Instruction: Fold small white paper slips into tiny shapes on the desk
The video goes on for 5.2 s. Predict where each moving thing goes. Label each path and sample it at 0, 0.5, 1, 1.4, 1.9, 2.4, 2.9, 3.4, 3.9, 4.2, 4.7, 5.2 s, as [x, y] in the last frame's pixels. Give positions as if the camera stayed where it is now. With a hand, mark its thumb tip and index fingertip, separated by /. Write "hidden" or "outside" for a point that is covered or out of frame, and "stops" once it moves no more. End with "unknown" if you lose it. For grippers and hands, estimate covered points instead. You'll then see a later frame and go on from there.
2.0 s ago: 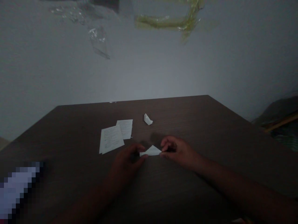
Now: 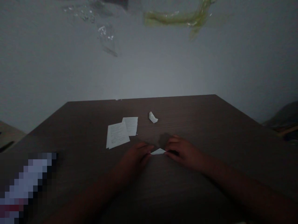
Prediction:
small folded white paper slip: [159, 152] [159, 152] [158, 154] [157, 154] [157, 149] [156, 150] [159, 154] [158, 156] [161, 154] [164, 155] [159, 156] [157, 156]
left hand: [149, 154]/[157, 151] [149, 153]/[153, 157] [150, 157]/[152, 163] [150, 157]/[152, 162] [148, 152]/[149, 155] [150, 155]/[149, 161] [152, 160]/[157, 153] [155, 163]/[158, 152] [155, 162]/[158, 148] [157, 163]/[162, 150] [155, 159]/[158, 149] [151, 162]/[158, 154]
right hand: [165, 154]/[165, 157] [164, 153]/[164, 157] [163, 155]/[163, 159] [162, 153]/[161, 156] [163, 150]/[163, 154] [163, 150]/[164, 153] [162, 153]/[164, 157] [158, 161]/[162, 159] [160, 159]/[157, 153] [162, 158]/[161, 153] stops

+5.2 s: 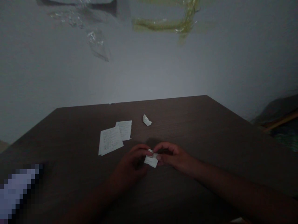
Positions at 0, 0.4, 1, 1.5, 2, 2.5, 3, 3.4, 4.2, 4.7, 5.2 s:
left hand: [146, 167]/[152, 157] [150, 160]/[151, 161] [143, 166]/[149, 166] [146, 172]/[152, 163] [145, 175]/[151, 167] [142, 179]/[152, 163] [141, 185]/[152, 165] [142, 183]/[153, 164] [141, 182]/[153, 166] [142, 182]/[153, 164] [144, 179]/[156, 167]
right hand: [154, 160]/[154, 154] [153, 167]/[154, 155] [158, 159]/[152, 160] [158, 163]/[150, 160] [160, 165]/[149, 152] [159, 162]/[148, 154] [161, 159]/[149, 152] [156, 161]/[148, 156] [157, 152]/[153, 149] [155, 159]/[152, 154] [157, 156]/[154, 156]

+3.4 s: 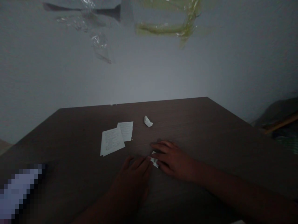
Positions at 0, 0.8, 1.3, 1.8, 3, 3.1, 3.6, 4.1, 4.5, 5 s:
left hand: [143, 184]/[154, 165] [142, 184]/[154, 167] [143, 183]/[154, 165] [145, 180]/[157, 168] [147, 172]/[152, 167] [148, 170]/[152, 168] [145, 165]/[148, 167] [144, 159]/[147, 162] [144, 160]/[145, 163] [147, 163]/[144, 165]
right hand: [157, 163]/[149, 157] [158, 153]/[154, 150] [156, 160]/[153, 156] [157, 157]/[155, 158] [157, 174]/[157, 172] [157, 171]/[155, 167] [155, 165]/[157, 167] [156, 159]/[155, 160] [157, 155]/[159, 160] [158, 159]/[161, 162]

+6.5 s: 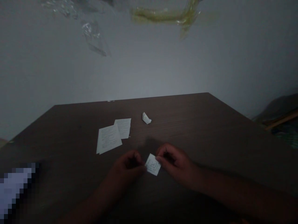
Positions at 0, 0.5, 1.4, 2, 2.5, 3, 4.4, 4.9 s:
left hand: [146, 167]/[139, 166] [146, 168]/[138, 166] [149, 163]/[142, 169] [147, 163]/[146, 170] [144, 166]/[148, 170] [141, 174]/[146, 171] [148, 176]/[150, 170] [147, 165]/[150, 171]
right hand: [156, 159]/[158, 162] [156, 157]/[158, 160] [153, 159]/[157, 161] [151, 164]/[153, 167] [151, 163]/[153, 167] [149, 171]/[152, 164] [155, 160]/[153, 159] [153, 165]/[154, 164]

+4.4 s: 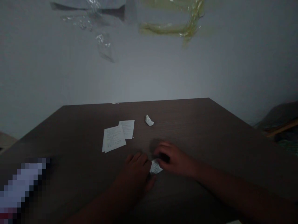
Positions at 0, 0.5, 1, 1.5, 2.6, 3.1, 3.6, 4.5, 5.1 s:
small folded white paper slip: [155, 167] [155, 162] [154, 159] [155, 160] [155, 162] [154, 163] [155, 163] [153, 158] [153, 158]
left hand: [151, 175]/[152, 170] [151, 164]/[153, 170] [150, 157]/[150, 161] unknown
right hand: [158, 159]/[156, 158] [156, 164]/[157, 163] [155, 156]/[157, 156] [159, 161]/[156, 161] [157, 161]/[156, 164] [155, 164]/[154, 166] [156, 163]/[156, 168] [158, 160]/[156, 164] [158, 160]/[155, 162]

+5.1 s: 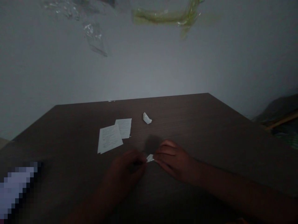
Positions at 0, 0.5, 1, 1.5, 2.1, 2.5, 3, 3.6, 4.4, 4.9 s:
small folded white paper slip: [150, 158] [152, 162] [151, 160] [153, 160] [152, 161] [151, 162] [147, 151] [153, 161] stops
left hand: [142, 164]/[145, 166] [145, 166]/[151, 170] [145, 164]/[151, 171] [144, 165]/[152, 168] [142, 164]/[148, 169] [142, 165]/[148, 171] [139, 156]/[143, 158] [150, 165]/[153, 164] [149, 167]/[150, 163] [147, 165]/[151, 156]
right hand: [155, 160]/[152, 163] [155, 164]/[152, 168] [153, 162]/[153, 167] [155, 161]/[155, 165] [153, 162]/[153, 164] [155, 161]/[152, 166] [157, 156]/[152, 158] [151, 162]/[149, 159] [151, 167]/[157, 165] [156, 161]/[156, 160]

